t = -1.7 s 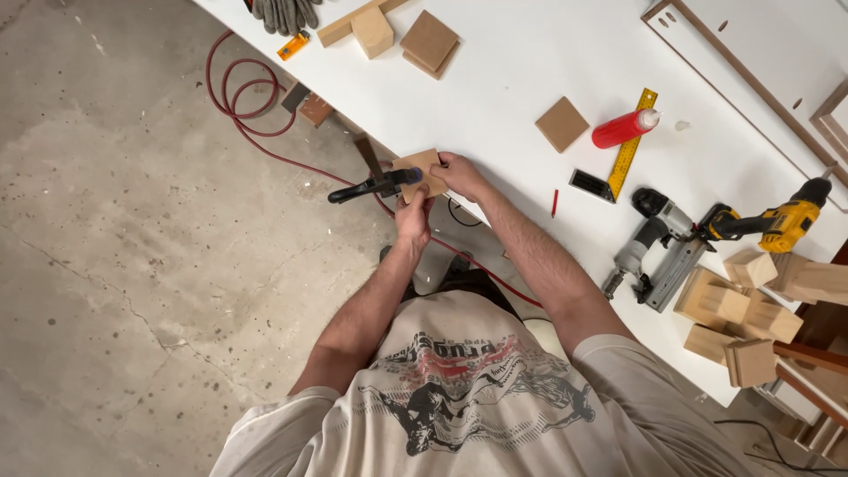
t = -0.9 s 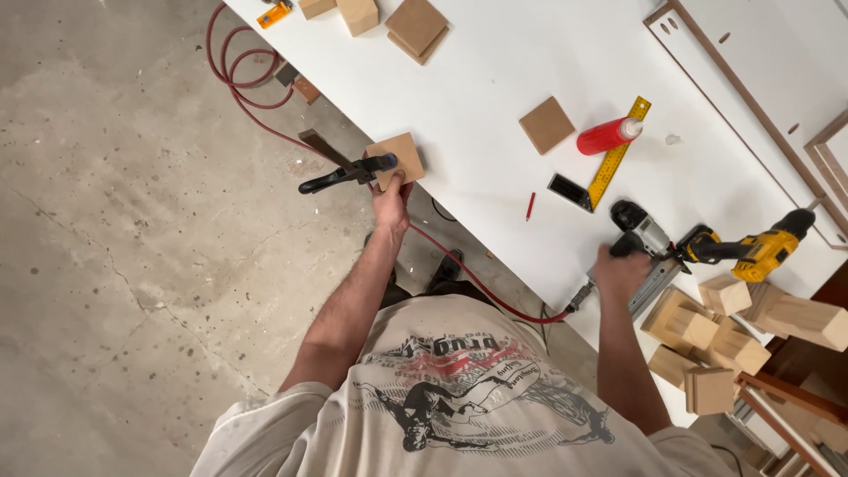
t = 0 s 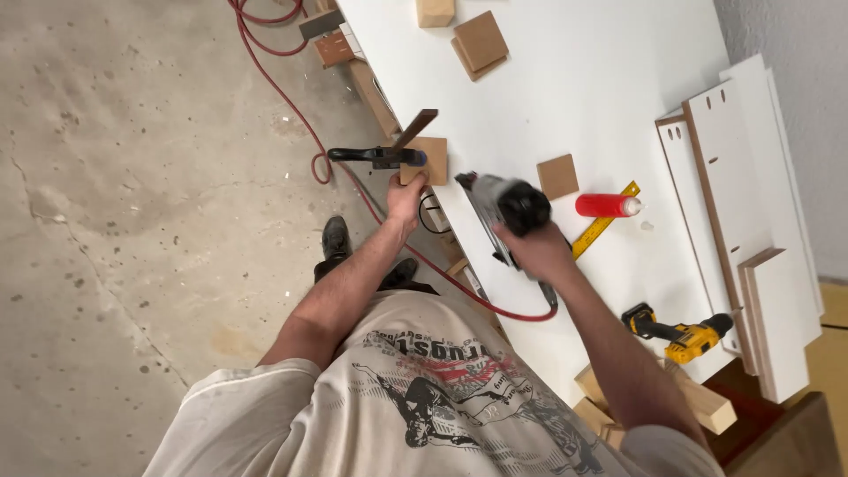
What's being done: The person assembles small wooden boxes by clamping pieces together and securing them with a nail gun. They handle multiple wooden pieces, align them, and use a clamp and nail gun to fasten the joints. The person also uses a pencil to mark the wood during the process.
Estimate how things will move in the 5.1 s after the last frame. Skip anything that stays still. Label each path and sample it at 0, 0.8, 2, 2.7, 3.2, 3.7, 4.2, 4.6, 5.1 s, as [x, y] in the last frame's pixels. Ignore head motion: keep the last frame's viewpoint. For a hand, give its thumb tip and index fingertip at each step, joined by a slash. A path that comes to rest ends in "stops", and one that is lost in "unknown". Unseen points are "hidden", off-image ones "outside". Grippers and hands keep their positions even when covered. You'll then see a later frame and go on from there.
wooden block with square MDF plate: [425, 162] [427, 160] [426, 161] [449, 176] [503, 194] [545, 216] [577, 210] [611, 217] [621, 172]
black bar clamp with blue pads: [388, 156] [391, 156] [390, 152] [413, 110] [501, 92] [568, 121] [531, 224] [544, 264] [552, 238]
gray pneumatic nail gun: [509, 212] [433, 163] [551, 254] [596, 287] [660, 361] stops
left hand: [426, 172]/[409, 172] [432, 171]/[417, 171] [425, 172]/[409, 169] [444, 190]/[431, 177] [492, 200]/[484, 184] [534, 170]/[503, 232] [531, 200]/[536, 161] [581, 260]/[606, 188] [604, 161]/[611, 143]
right hand: [493, 227]/[515, 263] [460, 183]/[488, 197] [533, 282]/[537, 286] [551, 278]/[576, 295] [550, 255]/[598, 245] [540, 245]/[596, 195] [568, 254]/[623, 191] [612, 266]/[640, 188] [654, 177]/[639, 155]

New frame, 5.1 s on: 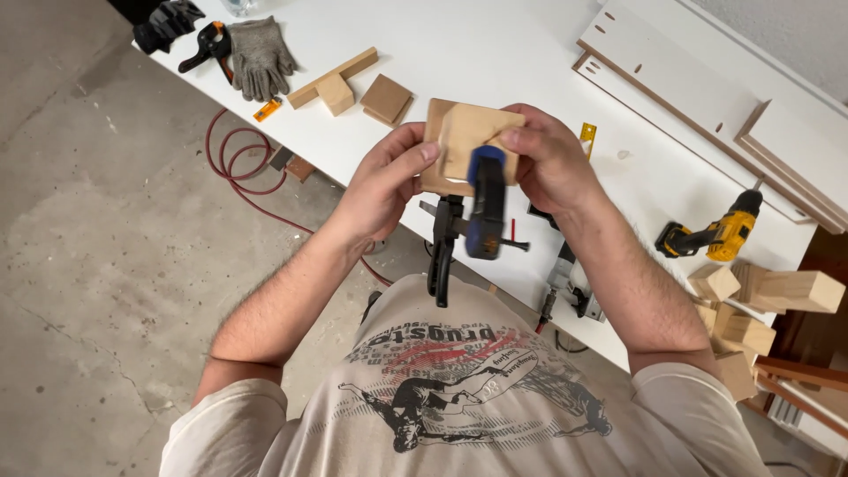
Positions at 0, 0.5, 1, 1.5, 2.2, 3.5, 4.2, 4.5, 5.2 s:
wooden block with square MDF plate: [473, 146] [447, 149] [444, 147] [444, 157] [455, 198] [404, 209] [389, 210] [387, 216] [380, 230]
black bar clamp with blue pads: [457, 223] [434, 230] [429, 233] [428, 241] [445, 283] [390, 132] [366, 164] [359, 187] [349, 210]
gray pneumatic nail gun: [572, 276] [572, 276] [572, 276] [572, 276] [572, 276] [572, 276] [591, 246] [591, 240] [572, 252]
left hand: [432, 150]/[449, 131] [405, 149]/[427, 128] [399, 148]/[421, 131] [401, 162]/[427, 127] [431, 243]/[423, 168] [395, 215]/[405, 200] [390, 222]/[379, 208] [391, 228]/[376, 218] [388, 238]/[369, 232]
right hand: [504, 133]/[493, 123] [506, 110]/[476, 118] [514, 118]/[474, 120] [523, 140]/[479, 128] [482, 243]/[479, 163] [422, 228]/[416, 219] [552, 254]/[578, 247] [549, 253]/[584, 253] [556, 272]/[564, 278]

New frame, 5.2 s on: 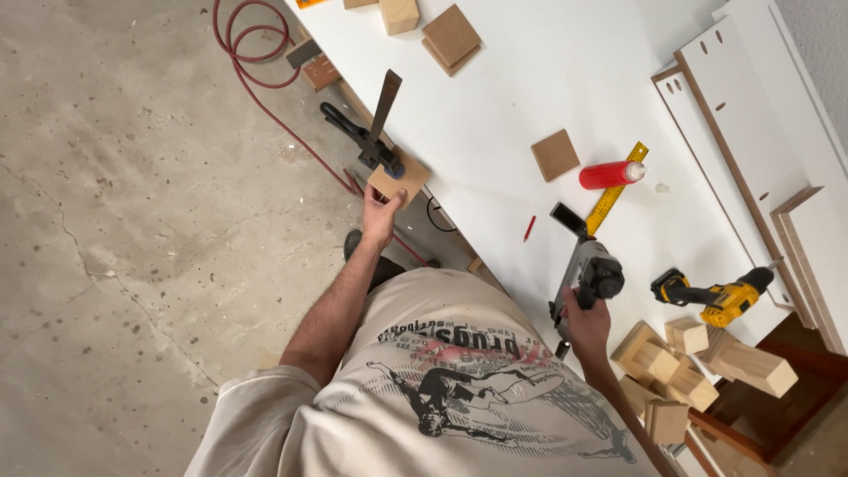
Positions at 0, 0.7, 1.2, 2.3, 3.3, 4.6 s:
wooden block with square MDF plate: [399, 179] [413, 178] [416, 177] [417, 177] [463, 183] [495, 146]
black bar clamp with blue pads: [372, 146] [389, 149] [389, 149] [392, 148] [466, 100] [449, 225]
gray pneumatic nail gun: [590, 276] [500, 202] [459, 178] [466, 174] [590, 262] [585, 272]
left hand: [405, 191]/[385, 177] [420, 192]/[396, 178] [422, 192]/[397, 179] [425, 189]/[398, 175] [450, 194]/[456, 181] [458, 198]/[482, 110]
right hand: [567, 290]/[571, 297] [496, 229]/[520, 247] [455, 198]/[488, 194] [453, 195]/[487, 192] [557, 265]/[586, 280] [485, 199]/[526, 132]

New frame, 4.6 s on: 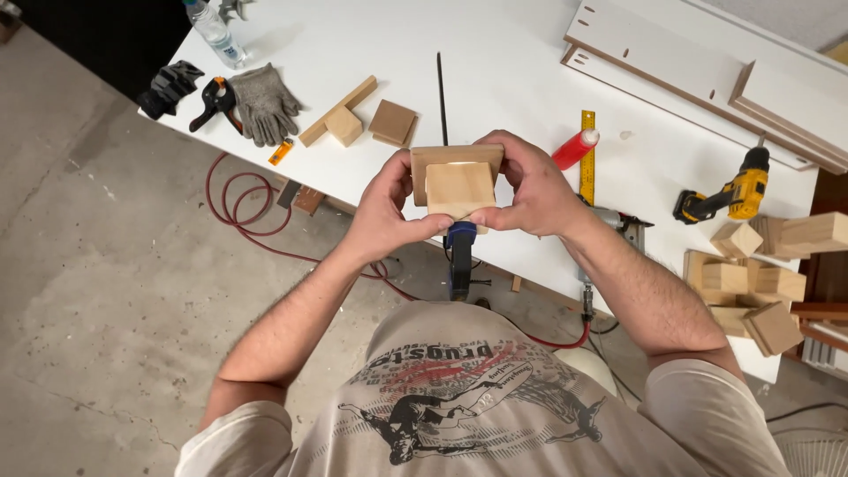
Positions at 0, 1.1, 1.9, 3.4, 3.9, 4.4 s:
wooden block with square MDF plate: [457, 180] [514, 172] [419, 82] [385, 61] [361, 89] [374, 133]
black bar clamp with blue pads: [458, 252] [483, 118] [436, 164] [438, 155] [459, 145] [456, 131]
left hand: [452, 229]/[434, 163] [512, 207]/[507, 140] [403, 94]/[390, 62] [369, 52]/[367, 42] [329, 63]/[347, 78] [353, 107]/[352, 128]
right hand: [473, 219]/[474, 159] [507, 208]/[527, 137] [481, 147]/[473, 141] [438, 150]/[444, 140] [459, 159]/[471, 124] [456, 144]/[462, 112]

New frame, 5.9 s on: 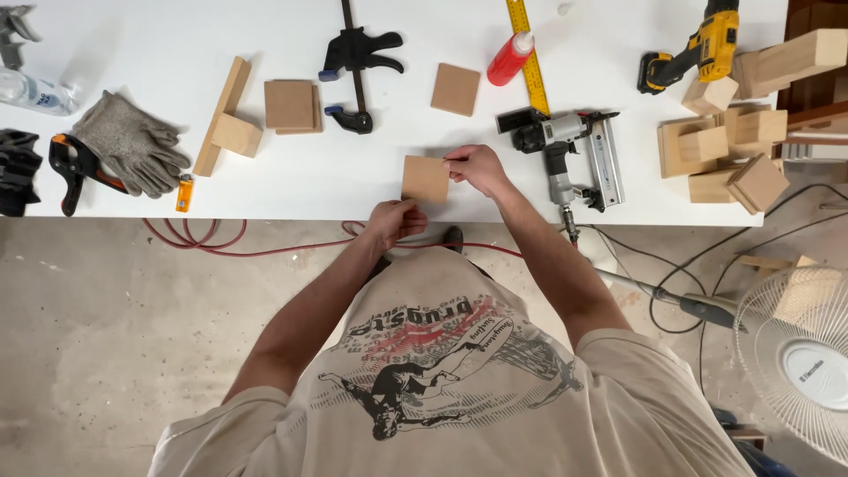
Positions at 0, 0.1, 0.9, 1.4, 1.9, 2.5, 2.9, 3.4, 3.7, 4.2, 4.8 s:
gray pneumatic nail gun: [570, 148] [570, 148] [571, 152] [418, 172] [402, 163] [419, 162] [407, 180] [398, 169] [404, 169] [415, 175] [549, 191]
left hand: [416, 200]/[416, 209] [412, 193]/[397, 200] [420, 164]/[413, 155] [414, 168]/[410, 154] [412, 166]/[408, 153] [411, 167]/[407, 155] [402, 173]/[403, 157] [402, 173]/[404, 156] [402, 174]/[404, 156] [402, 172]/[405, 155] [416, 168]/[411, 155]
right hand: [444, 166]/[447, 158] [446, 160]/[450, 152] [562, 191]/[578, 182] [449, 211]/[458, 216] [425, 187]/[442, 212] [431, 180]/[448, 202] [420, 202]/[437, 228] [408, 195]/[426, 216] [411, 188]/[427, 212] [411, 199]/[429, 220] [537, 216]/[562, 211]

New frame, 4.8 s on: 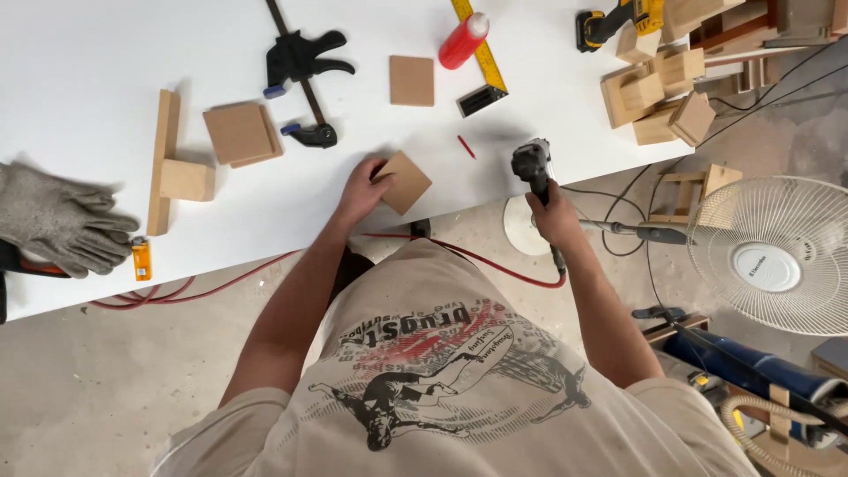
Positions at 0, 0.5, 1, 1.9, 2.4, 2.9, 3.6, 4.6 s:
gray pneumatic nail gun: [534, 168] [554, 106] [562, 104] stops
black and gray cloth: outside outside outside outside outside outside outside [467, 416]
left hand: [400, 174]/[388, 160] [424, 154]/[390, 147] [394, 186]/[373, 195] [381, 204]/[376, 197] [367, 217]/[357, 206] [40, 315]/[32, 302] outside [457, 406]/[451, 399]
right hand: [528, 195]/[546, 183] [546, 130]/[564, 111] [531, 126]/[534, 119] [425, 180]/[423, 168] [437, 193]/[434, 193] [450, 197]/[443, 208] [418, 305]/[421, 311] [487, 388]/[484, 393]

